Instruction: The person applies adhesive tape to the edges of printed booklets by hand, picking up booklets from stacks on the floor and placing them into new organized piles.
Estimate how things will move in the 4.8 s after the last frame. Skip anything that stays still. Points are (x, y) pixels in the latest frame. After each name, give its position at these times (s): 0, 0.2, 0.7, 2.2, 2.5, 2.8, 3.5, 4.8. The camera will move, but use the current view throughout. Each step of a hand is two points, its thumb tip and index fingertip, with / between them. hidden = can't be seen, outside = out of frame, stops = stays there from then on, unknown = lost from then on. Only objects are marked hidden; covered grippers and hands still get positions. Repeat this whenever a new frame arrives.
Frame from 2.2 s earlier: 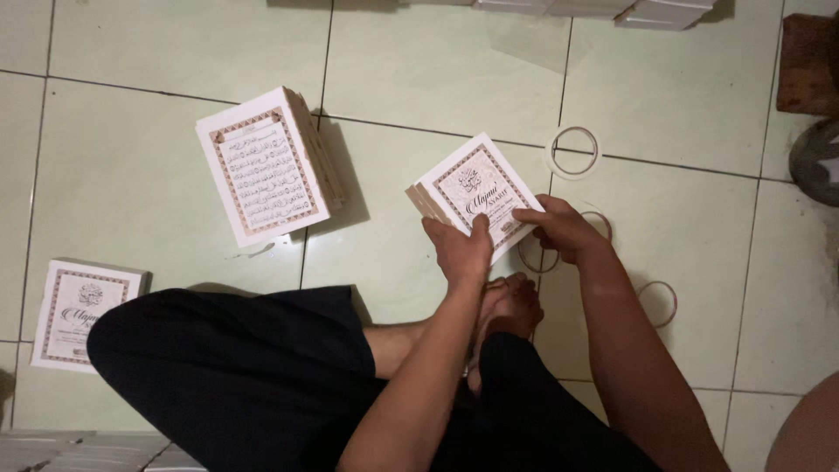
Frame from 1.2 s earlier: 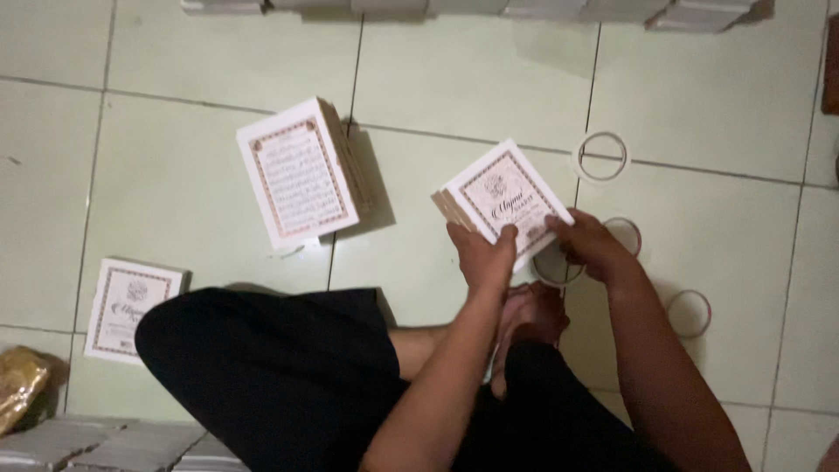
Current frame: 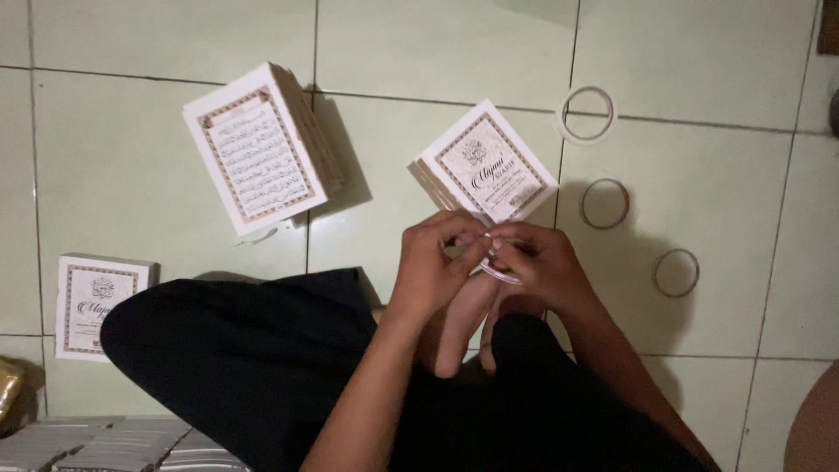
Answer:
white tape roll: (499, 266) (496, 276) (497, 254) (511, 281) (512, 281) (510, 294) (506, 285) (494, 296)
left hand: (490, 252)/(494, 242) (484, 249)/(485, 249) (454, 200)/(457, 208) (419, 161)/(423, 167) (417, 164)/(425, 168) (419, 164)/(423, 168) (462, 205)/(437, 166) (499, 262)/(438, 168)
right hand: (494, 252)/(485, 245) (490, 258)/(480, 248) (500, 252)/(496, 240) (505, 257)/(503, 263) (505, 258)/(501, 260) (499, 257)/(496, 259) (498, 253)/(493, 250) (488, 262)/(493, 268)

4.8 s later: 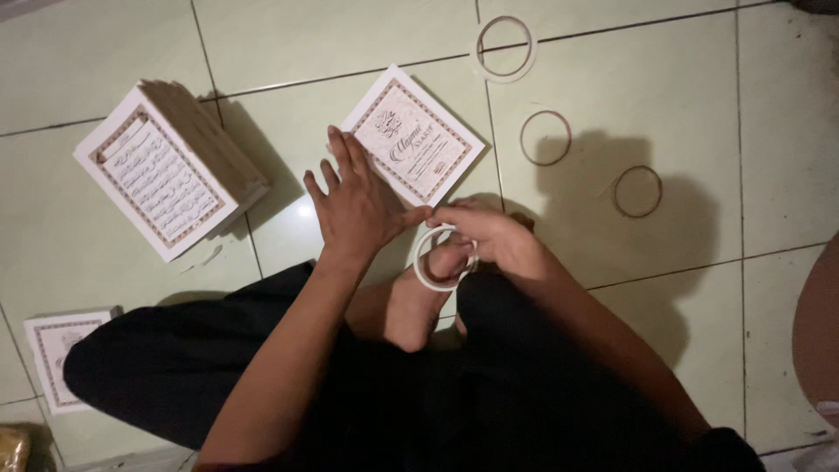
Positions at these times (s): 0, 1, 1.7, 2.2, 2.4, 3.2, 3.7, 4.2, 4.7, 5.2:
white tape roll: (444, 257) (496, 129) (482, 156) (532, 166) (532, 183) (524, 183) (507, 154) (505, 170) (503, 177) (504, 179)
white booklet with ornate border: (410, 136) (405, 132) (403, 161) outside (123, 146) (144, 170) (157, 171) stops
white booklet with ornate border: hidden hidden hidden (408, 142) (408, 142) (408, 142) (408, 142) (412, 139) (421, 127) (421, 128)
left hand: (435, 222)/(348, 141) (403, 178)/(341, 158) (396, 184)/(361, 178) (30, 200)/outside (118, 160)/(80, 137) (194, 141)/(170, 132) (378, 202)/(353, 201) (423, 189)/(401, 195) (426, 179)/(399, 180) (438, 172)/(394, 173)
right hand: (430, 224)/(438, 230) (468, 154)/(493, 133) (458, 172)/(473, 146) (523, 148)/(532, 144) (511, 174)/(515, 169) (506, 188)/(513, 189) (483, 162)/(503, 150) (452, 164)/(471, 151) (468, 166)/(484, 152) (469, 160)/(483, 152)

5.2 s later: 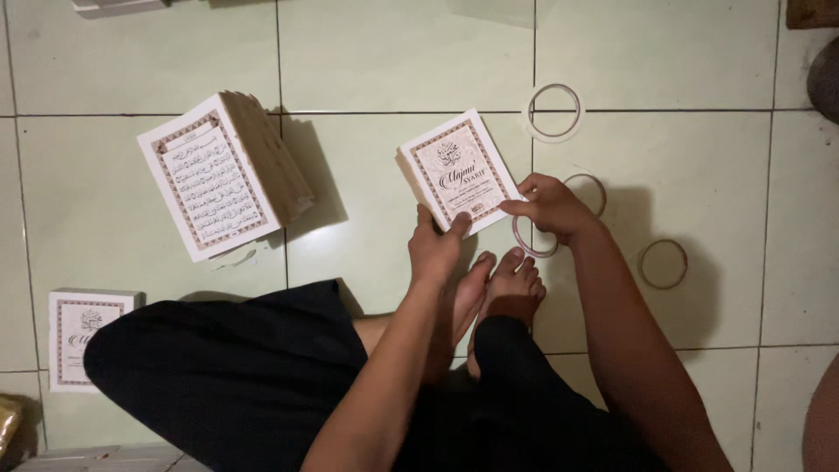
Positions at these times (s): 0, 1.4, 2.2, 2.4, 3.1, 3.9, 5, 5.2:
white tape roll: (535, 233) (540, 216) (492, 237) (494, 239) (489, 269) stops
white booklet with ornate border: (461, 173) (468, 163) stops
left hand: (474, 219)/(428, 211) (477, 223)/(437, 209) (484, 242)/(490, 227) (475, 241)/(477, 232) (433, 206)/(434, 209) (406, 153)/(411, 157) stops
right hand: (503, 210)/(517, 204) (513, 191)/(527, 188) (490, 247)/(481, 232) (484, 248)/(475, 232) (489, 242)/(490, 228) (488, 240)/(487, 247) stops

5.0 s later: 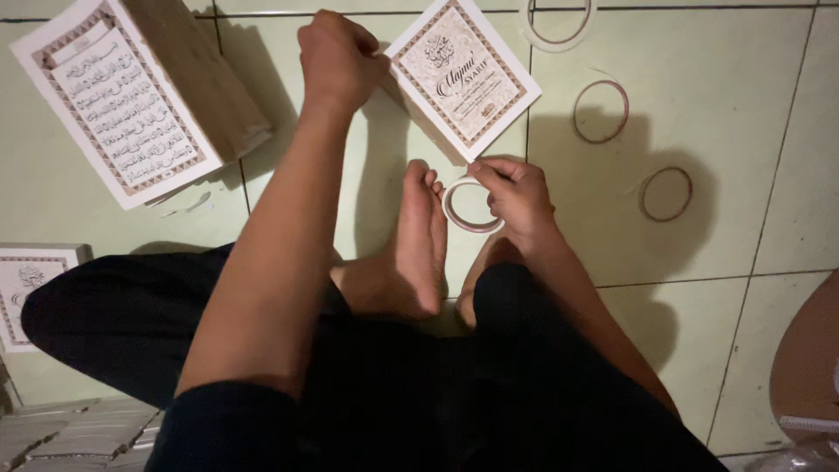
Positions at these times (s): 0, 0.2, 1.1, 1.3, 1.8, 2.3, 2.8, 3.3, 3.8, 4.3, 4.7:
white tape roll: (473, 205) (473, 203) (472, 199) (471, 203) (475, 205) (483, 199) (481, 194) (480, 191) (477, 189) (478, 194) (515, 171)
white booklet with ornate border: (460, 75) (460, 75) (460, 75) (460, 75) (462, 76) (427, 99) outside (102, 99) (134, 103) (118, 104) (125, 101)
left hand: (377, 66)/(384, 59) (375, 68)/(384, 64) (457, 140)/(437, 145) (456, 142)/(439, 147) (461, 141)/(446, 145) (392, 166)/(398, 140) (22, 160)/outside (203, 145)/(172, 149) (225, 125)/(188, 114) (246, 112)/(164, 92) (412, 74)/(365, 29)
right hand: (475, 173)/(471, 176) (475, 172)/(471, 176) (471, 170)/(468, 177) (469, 174)/(467, 180) (476, 183)/(478, 186) (496, 173)/(490, 184) (497, 164)/(498, 179) (495, 164)/(493, 178) (496, 161)/(492, 175) (497, 167)/(494, 177) (526, 144)/(515, 147)

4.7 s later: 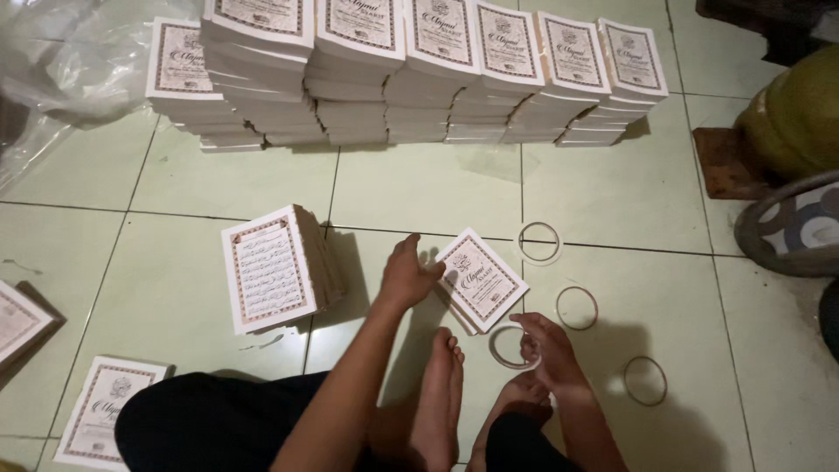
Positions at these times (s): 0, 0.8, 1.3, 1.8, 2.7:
white tape roll: (514, 346) (530, 322) (535, 331) (534, 342) (540, 338)
small stack of white booklets: (477, 279) (478, 276) (479, 291) (479, 299) (482, 302)
left hand: (443, 272)/(417, 246) (446, 277)/(436, 266) (451, 307)/(444, 287) (442, 326)/(441, 294) (433, 300)/(438, 288)
right hand: (520, 326)/(513, 328) (521, 301)/(526, 305) (525, 313)/(532, 317) (518, 334)/(526, 326) (519, 345)/(528, 319)

